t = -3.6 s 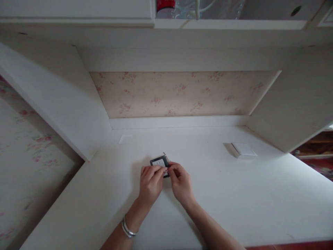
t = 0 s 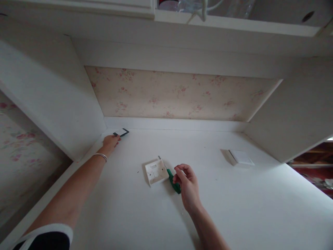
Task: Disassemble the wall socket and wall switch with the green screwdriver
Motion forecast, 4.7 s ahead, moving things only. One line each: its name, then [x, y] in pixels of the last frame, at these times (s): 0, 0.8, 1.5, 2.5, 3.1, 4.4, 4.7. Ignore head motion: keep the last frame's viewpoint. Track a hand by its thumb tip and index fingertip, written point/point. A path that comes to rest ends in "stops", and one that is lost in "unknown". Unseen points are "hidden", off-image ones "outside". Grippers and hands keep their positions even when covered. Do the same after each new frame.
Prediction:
white socket back box: [157, 172] [154, 171] hidden [106, 140] [101, 143] stops
wall switch body in white box: [241, 160] [241, 160] [241, 160] [241, 160] [242, 158] [144, 171] [148, 182]
white switch cover frame: [241, 158] [241, 158] [241, 158] [241, 158] [243, 156] [142, 170] [146, 181]
white switch rocker: hidden hidden hidden hidden hidden [145, 168] [151, 179]
white switch rocker: hidden hidden hidden hidden hidden [140, 169] [145, 178]
left hand: [120, 135]/[120, 138] [148, 190]/[154, 181] unknown
right hand: [178, 168]/[178, 169] [175, 171]/[175, 171] [174, 170]/[174, 172] [195, 166]/[197, 161] [234, 160]/[251, 154] [144, 185]/[153, 165] [154, 194]/[156, 167]

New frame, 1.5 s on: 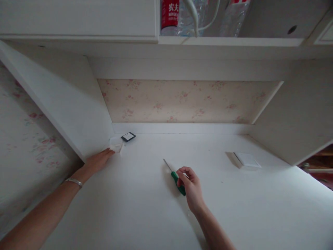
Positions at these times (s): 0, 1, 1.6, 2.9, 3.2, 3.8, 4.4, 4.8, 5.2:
wall switch body in white box: [247, 163] [247, 163] [247, 160] [151, 172] [155, 182] [155, 186] stops
white switch cover frame: [248, 160] [248, 160] [248, 158] [149, 170] [154, 180] [154, 184] [155, 176] [153, 172] [139, 146]
white switch rocker: hidden hidden hidden [152, 168] [157, 178] [157, 182] stops
white switch rocker: hidden hidden hidden [147, 171] [152, 178] [152, 182] [153, 180] [153, 184] [153, 184]
right hand: [179, 171]/[179, 173] [199, 167]/[201, 163] [239, 162]/[256, 156] [151, 185]/[159, 166] [161, 193]/[162, 168] [162, 199]/[157, 171] [163, 190]/[159, 165] [160, 186]/[158, 164] [176, 172]/[176, 165]

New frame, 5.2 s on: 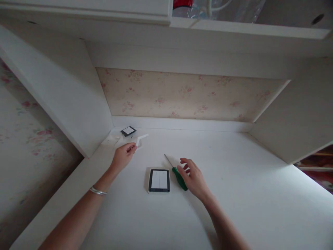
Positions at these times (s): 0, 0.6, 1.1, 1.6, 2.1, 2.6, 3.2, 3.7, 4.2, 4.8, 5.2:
green screwdriver: [177, 174] [181, 170] [201, 172] [186, 168] [190, 174] [198, 183] [192, 178] [194, 179] [197, 173] [194, 174] [193, 173]
white switch rocker: [163, 179] [163, 179] [164, 179] [163, 179] [163, 179] [163, 180] [162, 180] [163, 180] [150, 162] [138, 143] [138, 145]
left hand: [137, 148]/[137, 147] [139, 145]/[142, 144] [165, 188]/[165, 169] [166, 191]/[165, 171] [166, 191]/[165, 171] [166, 192]/[165, 171] [166, 191]/[165, 171] [166, 191]/[165, 171] [152, 167]/[148, 154] [141, 147]/[137, 139] [141, 149]/[137, 142]
right hand: [179, 169]/[179, 161] [187, 178]/[186, 170] [216, 157]/[211, 160] [196, 154]/[191, 161] [204, 164]/[199, 170] [216, 177]/[210, 180] [206, 170]/[202, 175] [210, 172]/[206, 176] [217, 165]/[210, 168] [205, 163]/[204, 168] [205, 163]/[204, 167]

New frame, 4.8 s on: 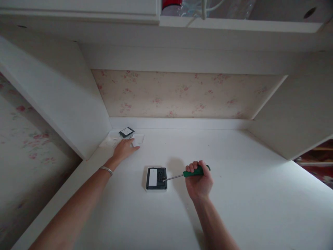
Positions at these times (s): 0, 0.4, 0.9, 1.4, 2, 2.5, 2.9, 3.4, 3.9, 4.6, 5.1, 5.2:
green screwdriver: [189, 173] [189, 172] [187, 173] [180, 174] [175, 170] [179, 173] [180, 176] [185, 173] [190, 173] [196, 167] [167, 154] [164, 154]
wall switch body in white box: [157, 178] [157, 178] [157, 178] [156, 179] [154, 179] [155, 179] [155, 179] [155, 178] [155, 178] [155, 178] [165, 178] [165, 178]
white switch rocker: [135, 143] [135, 146] [136, 145] [127, 144] stops
white switch rocker: [153, 177] [153, 177] [153, 177] [152, 176] [151, 177] [151, 176] [151, 176] [143, 157] [140, 146] [134, 143] stops
left hand: [138, 147]/[134, 140] [139, 149]/[135, 142] [139, 148]/[137, 141] [148, 179]/[151, 163] [151, 189]/[156, 171] [151, 189]/[155, 170] [152, 190]/[155, 170] [145, 164]/[144, 153] [143, 150]/[142, 145] [152, 196]/[157, 168] [164, 191]/[161, 168] [164, 191]/[162, 167]
right hand: [201, 162]/[200, 167] [201, 161]/[201, 166] [202, 161]/[195, 164] [190, 167]/[188, 168] [179, 162]/[180, 163] [189, 166]/[187, 168] [192, 170]/[188, 172] [197, 169]/[194, 170] [201, 168]/[199, 170] [214, 165]/[209, 165] [172, 138]/[167, 144] [168, 138]/[162, 148]

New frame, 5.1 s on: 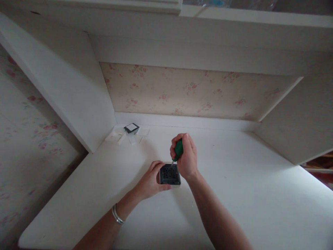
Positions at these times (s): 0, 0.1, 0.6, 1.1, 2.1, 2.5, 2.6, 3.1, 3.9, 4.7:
green screwdriver: [178, 151] [175, 151] [170, 153] [163, 152] [170, 152] [168, 154] [167, 155] [159, 158] [162, 156] [161, 157]
left hand: [170, 188]/[167, 165] [170, 188]/[168, 165] [170, 188]/[167, 164] [170, 187]/[168, 162] [168, 186]/[168, 165] [166, 186]/[166, 167] [165, 186]/[166, 167] [164, 188]/[165, 168] stops
right hand: [185, 136]/[178, 142] [180, 136]/[172, 146] [173, 138]/[168, 148] [157, 155]/[156, 145] [168, 153]/[167, 147] [161, 144]/[168, 142] [159, 145]/[171, 142] [157, 158]/[157, 152] [154, 151]/[167, 148] [156, 156]/[159, 151]

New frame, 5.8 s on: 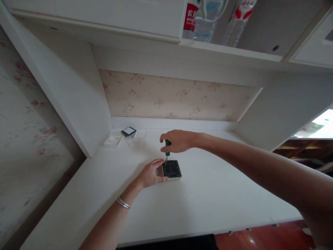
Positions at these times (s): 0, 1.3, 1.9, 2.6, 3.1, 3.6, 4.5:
green screwdriver: [168, 150] [170, 153] [170, 152] [169, 152] [169, 149] [169, 152] [186, 153]
left hand: [167, 180]/[166, 161] [167, 173]/[167, 161] [166, 172]/[168, 162] [166, 172]/[168, 162] [166, 172]/[167, 162] [166, 172]/[168, 164] [165, 169]/[168, 167]
right hand: [165, 148]/[163, 144] [170, 148]/[162, 146] [167, 148]/[160, 144] [169, 148]/[162, 146] [167, 150]/[161, 144] [170, 148]/[164, 148] [189, 150]/[186, 150]

